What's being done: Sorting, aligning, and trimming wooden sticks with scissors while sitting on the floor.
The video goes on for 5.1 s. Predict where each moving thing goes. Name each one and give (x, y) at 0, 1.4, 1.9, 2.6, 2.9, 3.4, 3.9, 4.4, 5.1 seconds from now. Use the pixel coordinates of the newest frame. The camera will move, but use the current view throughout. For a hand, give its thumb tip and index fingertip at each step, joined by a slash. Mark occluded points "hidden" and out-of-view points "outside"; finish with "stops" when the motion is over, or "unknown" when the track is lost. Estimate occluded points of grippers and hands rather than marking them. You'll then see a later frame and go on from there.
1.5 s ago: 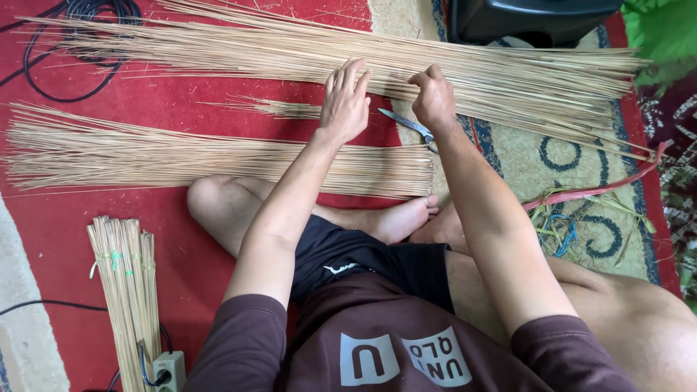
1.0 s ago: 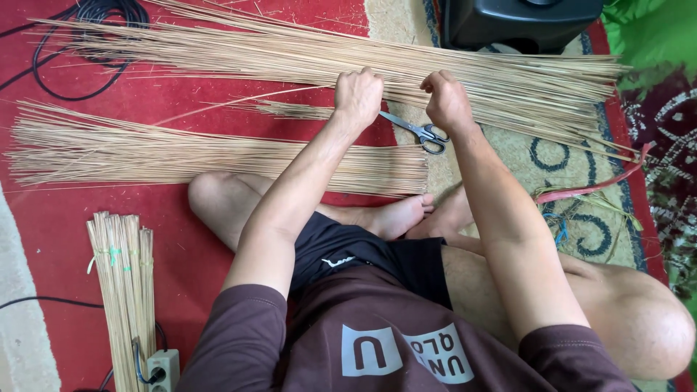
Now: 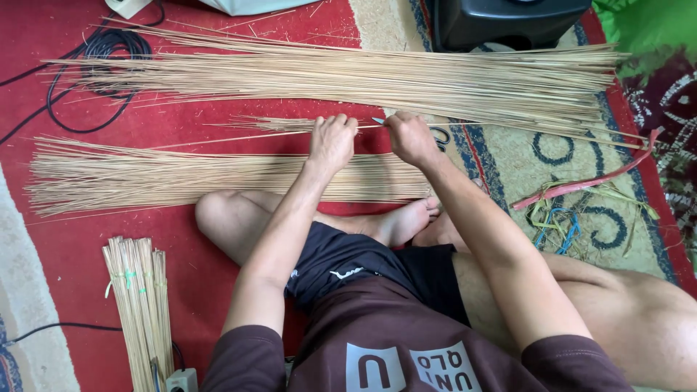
long thin wooden sticks: (289, 133) (257, 131) (222, 132) (233, 135) (237, 144) (238, 145) (236, 147) (233, 146) (229, 152)
left hand: (349, 134)/(349, 129) (349, 133)/(346, 128) (335, 130)/(334, 127) (342, 138)/(341, 138) (335, 136)/(338, 137) (338, 142)/(340, 144) (338, 150)/(338, 149) (337, 150)/(337, 149) (340, 143)/(338, 142)
right hand: (391, 128)/(387, 127) (378, 132)/(381, 131) (395, 131)/(399, 129) (414, 139)/(414, 137) (417, 132)/(414, 132) (421, 142)/(412, 140) (413, 148)/(410, 149) (414, 143)/(412, 145) (420, 136)/(419, 135)

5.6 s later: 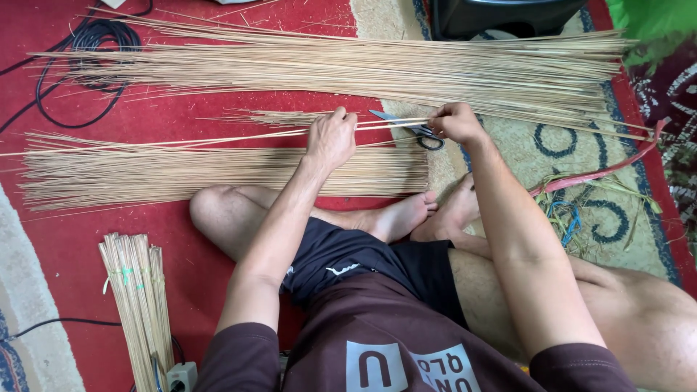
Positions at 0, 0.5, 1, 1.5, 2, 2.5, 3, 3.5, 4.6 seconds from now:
long thin wooden sticks: (229, 139) (233, 158) (239, 168) (243, 162) (245, 152) (231, 127) (261, 131) (294, 131) (327, 138)
left hand: (349, 131)/(347, 127) (348, 133)/(347, 136) (348, 135)/(351, 139) (349, 125)/(353, 131) (344, 119)/(353, 125) (352, 115)/(357, 124) (364, 132)/(364, 134) (365, 137)/(367, 140) (367, 140)/(366, 145)
right hand: (431, 123)/(432, 121) (426, 113)/(426, 110) (427, 109)/(428, 101) (433, 96)/(442, 90) (431, 96)/(441, 90) (435, 95)/(449, 81) (399, 136)/(396, 136) (389, 141)/(388, 141) (390, 144)/(391, 147)

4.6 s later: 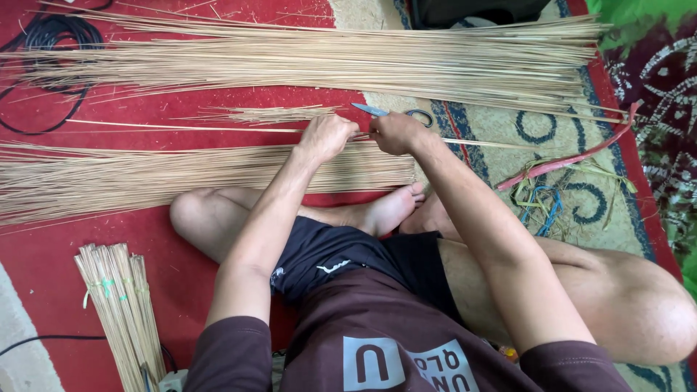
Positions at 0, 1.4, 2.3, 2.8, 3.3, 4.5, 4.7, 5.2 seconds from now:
long thin wooden sticks: (310, 132) (350, 137) (364, 146) (363, 145) (361, 142) (355, 152) (352, 158) (348, 155)
left hand: (351, 133)/(350, 138) (353, 140)/(353, 141) (332, 130)/(331, 133) (316, 124)/(319, 123) (317, 116)/(305, 81) (298, 110)/(301, 102) (290, 119)/(293, 111) (292, 122)/(296, 114)
right hand: (375, 136)/(375, 139) (374, 155)/(375, 159) (380, 157)/(378, 163) (381, 153)/(373, 161) (362, 141)/(355, 150) (362, 151)/(354, 159) (407, 115)/(408, 116) (423, 127)/(423, 114)

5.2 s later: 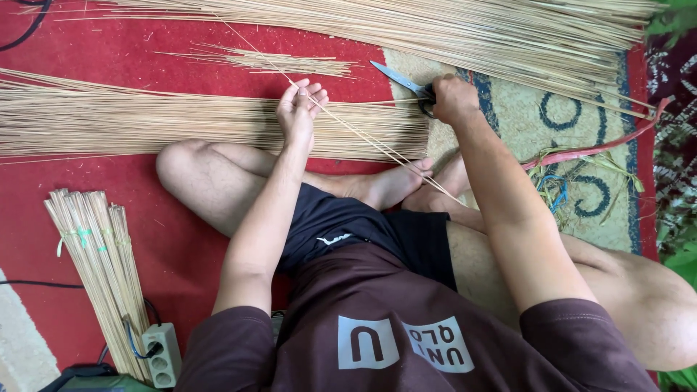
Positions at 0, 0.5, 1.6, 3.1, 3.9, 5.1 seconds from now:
black-handled scissors: (418, 90) (463, 94) (328, 90) (345, 63) (397, 73) (398, 69)
long thin wooden sticks: (357, 132) (357, 135) (355, 143) (377, 154) (367, 125) (346, 85)
left hand: (299, 90)/(304, 81) (303, 92)/(307, 83) (315, 104)/(318, 96) (306, 106)/(308, 99) (269, 71)/(272, 62) (300, 60)/(302, 47)
right hand: (439, 108)/(441, 93) (481, 108)/(492, 95) (338, 110)/(377, 85) (356, 90)/(382, 70) (392, 77)/(402, 88) (349, 85)/(351, 99)

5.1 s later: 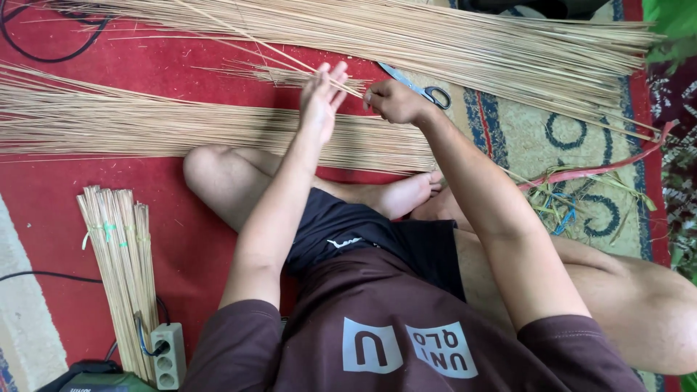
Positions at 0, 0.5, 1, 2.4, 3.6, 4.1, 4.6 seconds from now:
black-handled scissors: (418, 90) (418, 90) (418, 90) (418, 90) (429, 73) (464, 71) (473, 79)
long thin wooden sticks: (365, 98) (334, 89) (277, 79) (238, 83) hidden hidden hidden
left hand: (324, 73)/(325, 62) (289, 71)/(291, 58) (288, 79)/(289, 69) (338, 94)/(353, 92) (361, 109)/(359, 87) (362, 107)/(364, 96) (375, 116)/(377, 108)
right hand: (368, 98)/(369, 111) (387, 104)/(385, 115) (400, 107)/(394, 114) (428, 100)/(416, 102) (433, 97)/(446, 78) (464, 90)/(461, 88) (435, 128)/(433, 126)

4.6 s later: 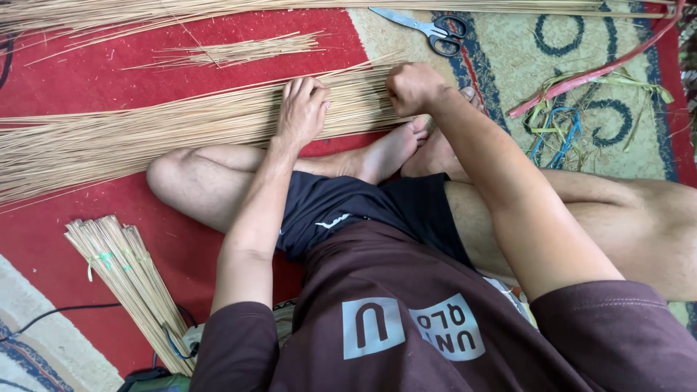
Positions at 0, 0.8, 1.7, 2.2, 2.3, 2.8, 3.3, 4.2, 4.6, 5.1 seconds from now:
left hand: (327, 103)/(328, 93) (323, 96)/(324, 93) (320, 102)/(323, 97) (321, 102)/(325, 99) (321, 101)/(324, 98) (319, 102)/(324, 97) (318, 102)/(323, 98) (315, 99)/(321, 93) (319, 89)/(326, 86) (326, 103)/(329, 102)
right hand: (400, 97)/(398, 95) (415, 81)/(413, 84) (411, 89)/(407, 89) (409, 92)/(407, 90) (410, 88)/(406, 90) (418, 93)/(418, 91) (415, 90)/(413, 90) (412, 84)/(410, 78) (410, 58)/(408, 54) (410, 85)/(409, 77)

